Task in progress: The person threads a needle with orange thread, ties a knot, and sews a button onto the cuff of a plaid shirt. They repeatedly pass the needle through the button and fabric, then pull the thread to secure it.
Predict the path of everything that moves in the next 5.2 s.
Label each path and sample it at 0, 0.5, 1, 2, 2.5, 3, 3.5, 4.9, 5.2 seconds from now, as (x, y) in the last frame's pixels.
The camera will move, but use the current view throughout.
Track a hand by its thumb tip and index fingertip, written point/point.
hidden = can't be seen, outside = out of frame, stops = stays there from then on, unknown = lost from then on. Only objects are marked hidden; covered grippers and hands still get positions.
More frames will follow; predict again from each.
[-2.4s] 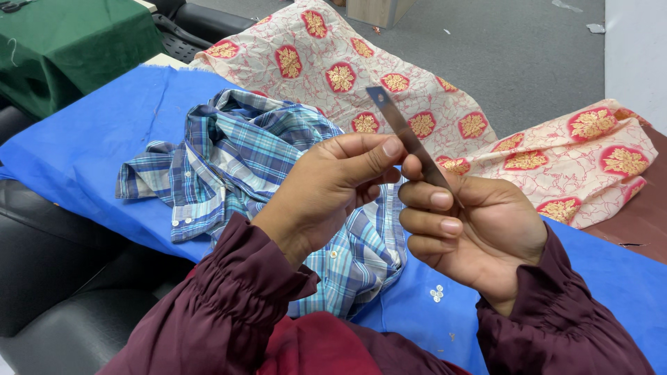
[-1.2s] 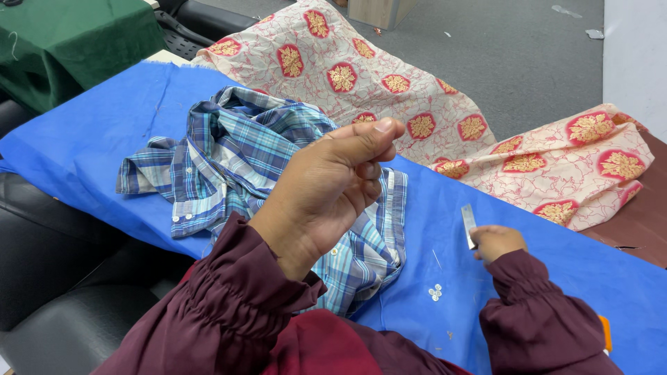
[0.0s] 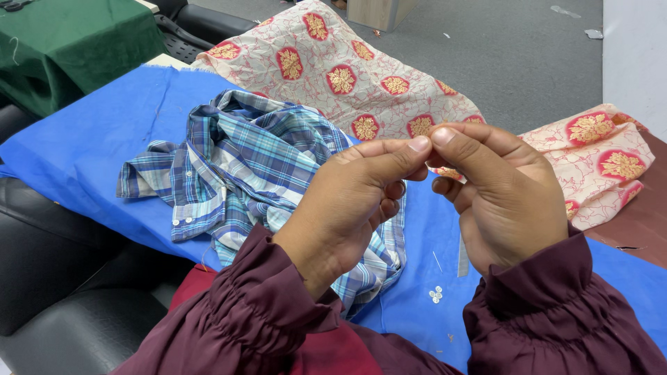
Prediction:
length of orange thread: hidden (421, 148) (451, 210) (487, 288) (498, 290) hidden hidden hidden hidden
left hand: (418, 140)/(423, 159) (382, 165)/(388, 175) (226, 217)/(221, 212) (416, 348)/(416, 296) (402, 335)/(404, 279) (408, 331)/(407, 278) (419, 312)/(414, 266) (402, 295)/(402, 267) (401, 288)/(398, 264)
right hand: (452, 137)/(441, 136) (494, 125)/(485, 125) (534, 138)/(525, 146) (413, 294)/(416, 290) (427, 294)/(431, 293) (448, 262)/(451, 267) (448, 261)/(457, 269) (452, 260)/(453, 267) (462, 256)/(460, 260)

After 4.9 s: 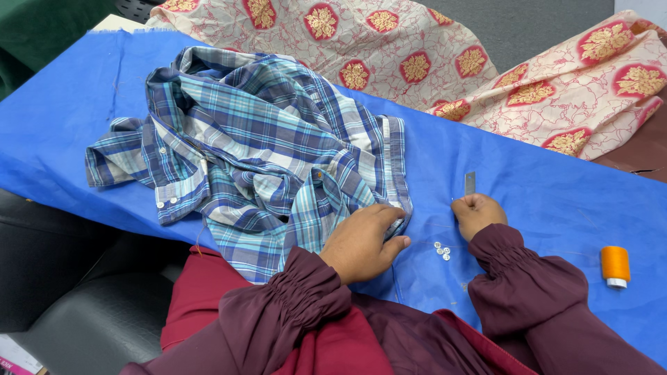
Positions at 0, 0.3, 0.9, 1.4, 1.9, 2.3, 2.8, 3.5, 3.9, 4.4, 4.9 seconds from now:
sewing needle: hidden hidden (467, 99) (475, 64) (436, 76) (459, 93) (466, 87) (507, 21) (512, 27) (516, 30) (518, 31)
length of orange thread: hidden hidden hidden hidden hidden hidden hidden (520, 36) (517, 28) (517, 23) (520, 21)
left hand: (406, 242)/(404, 215) (404, 236)/(400, 212) (461, 114)/(464, 109) (460, 58)/(469, 64) (424, 46)/(440, 53) (463, 80)/(467, 64) (461, 84)/(468, 74) (493, 28)/(503, 25) (496, 34)/(505, 26) (498, 30)/(510, 25) (499, 34)/(512, 25)
right hand: (456, 203)/(457, 210) (466, 198)/(464, 202) (490, 91)/(475, 103) (496, 60)/(478, 69) (511, 63)/(498, 72) (497, 78)/(486, 84) (518, 76)/(507, 81) (574, 12)/(550, 25) (561, 14)/(541, 29) stops

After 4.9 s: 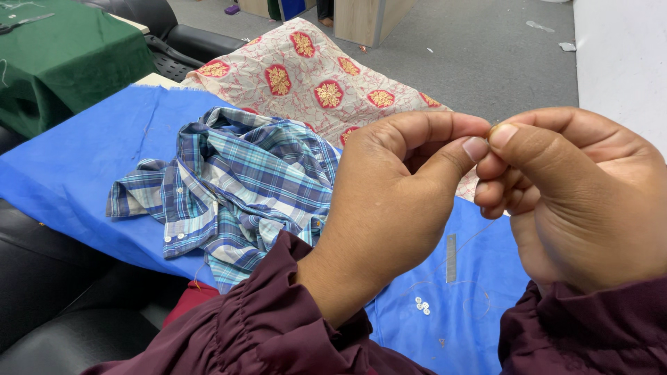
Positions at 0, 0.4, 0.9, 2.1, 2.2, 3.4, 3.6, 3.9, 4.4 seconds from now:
sewing needle: (488, 141) (489, 142) (490, 145) (487, 147) (488, 147) (468, 193) (459, 212) (456, 216) (452, 204)
length of orange thread: (491, 130) (494, 126) (494, 128) (492, 127) (492, 127) (485, 153) (471, 179) (459, 191) (449, 168)
left hand: (474, 141)/(485, 134) (474, 139)/(485, 132) (476, 142)/(488, 138) (474, 144)/(485, 137) (475, 143)/(485, 137) (485, 163)/(489, 136) (462, 187)/(468, 172) (446, 184)/(459, 175) (431, 155)/(430, 153)
right hand: (515, 130)/(505, 138) (515, 131)/(506, 137) (516, 132)/(508, 136) (511, 131)/(503, 136) (511, 131)/(503, 136) (505, 157)/(489, 165) (485, 181)/(474, 191) (474, 194)/(467, 206) (470, 172)/(466, 181)

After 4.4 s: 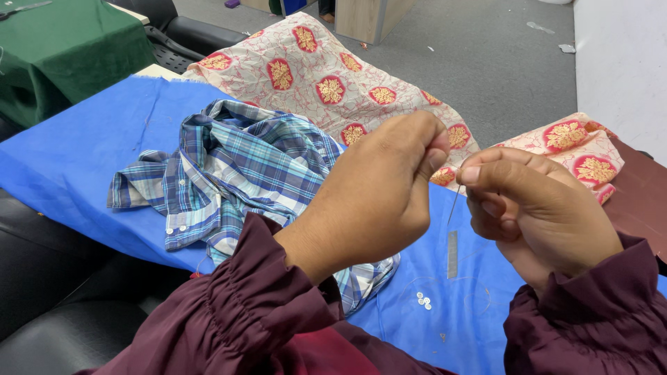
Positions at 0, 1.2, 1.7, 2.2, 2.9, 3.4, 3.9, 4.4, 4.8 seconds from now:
sewing needle: (454, 203) (524, 202) (548, 204) hidden hidden hidden hidden hidden (650, 197)
length of orange thread: (452, 167) (341, 152) (322, 174) (394, 195) (385, 204) (365, 214) (371, 211) (398, 213) (427, 254)
left hand: (436, 153)/(435, 151) (93, 71)/(94, 73) (30, 110)/(51, 113) (150, 143)/(144, 139) (155, 152)/(151, 151) (131, 148)/(126, 148) (125, 144)/(123, 146) (121, 163)/(117, 164) (197, 156)/(193, 156)
right hand: (473, 171)/(469, 180) (545, 179)/(539, 185) (567, 188)/(559, 196) (606, 195)/(596, 199) (589, 214)/(587, 216) (533, 229)/(529, 220) (563, 224)/(565, 213) (659, 225)/outside (644, 209)/(649, 198)

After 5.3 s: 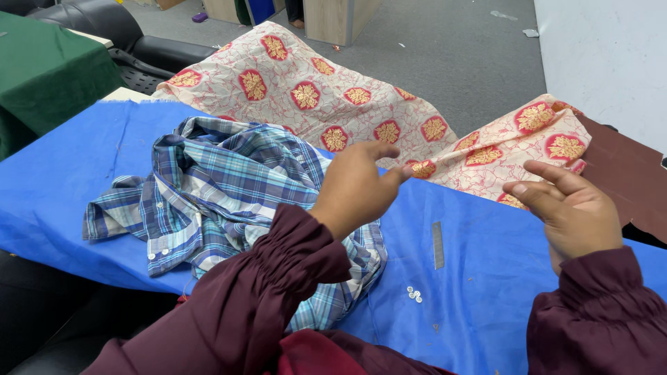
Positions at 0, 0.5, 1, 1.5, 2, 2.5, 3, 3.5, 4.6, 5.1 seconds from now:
sewing needle: (535, 185) (453, 203) hidden hidden hidden hidden hidden hidden hidden hidden
length of orange thread: (459, 191) (453, 206) (421, 216) (408, 208) (395, 213) (378, 224) (366, 222) (356, 222) (426, 245) (422, 226)
left hand: (407, 171)/(395, 153) (460, 195)/(455, 199) (418, 188)/(417, 196) (353, 172)/(365, 179) (292, 171)/(304, 178) (240, 174)/(252, 178) (183, 175)/(197, 177) (147, 182)/(158, 185) (415, 239)/(406, 243) (366, 212)/(359, 218)
right hand: (522, 188)/(524, 165) (460, 211)/(457, 182) (429, 236)/(412, 235) (456, 226)/(448, 238) (479, 232)/(471, 238) (483, 242)/(475, 251) (487, 238)/(481, 245) (496, 238)/(490, 244) (440, 247)/(437, 257) (490, 234)/(483, 245)

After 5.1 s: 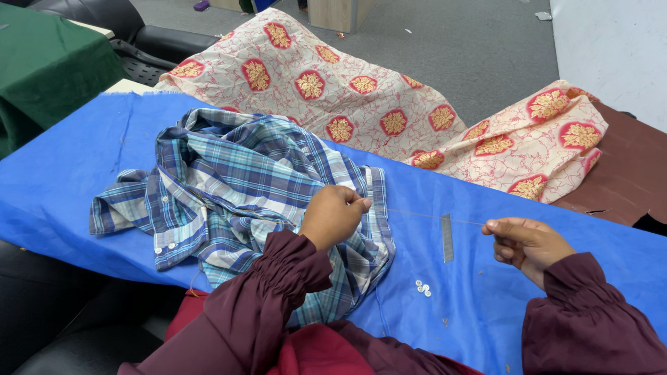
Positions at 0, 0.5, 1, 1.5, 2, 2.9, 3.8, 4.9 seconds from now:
flat metal cutter blade: (447, 239) (447, 239) (447, 239) (447, 239) (447, 239) (447, 239) (454, 235) (459, 233)
length of orange thread: (425, 216) (415, 214) (413, 216) (408, 220) (410, 215) (445, 251) (430, 266) (428, 257)
left hand: (368, 202)/(361, 209) (341, 198)/(335, 204) (336, 198)/(331, 205) (338, 200)/(333, 206) (341, 198)/(334, 204) (447, 248)/(438, 257) (428, 263)/(416, 266) (426, 256)/(419, 260)
right hand: (494, 223)/(487, 234) (496, 223)/(489, 235) (498, 219)/(485, 235) (476, 234)/(475, 241) (479, 227)/(480, 235) (451, 245)/(448, 254) (452, 249)/(469, 239) (456, 245)/(472, 246)

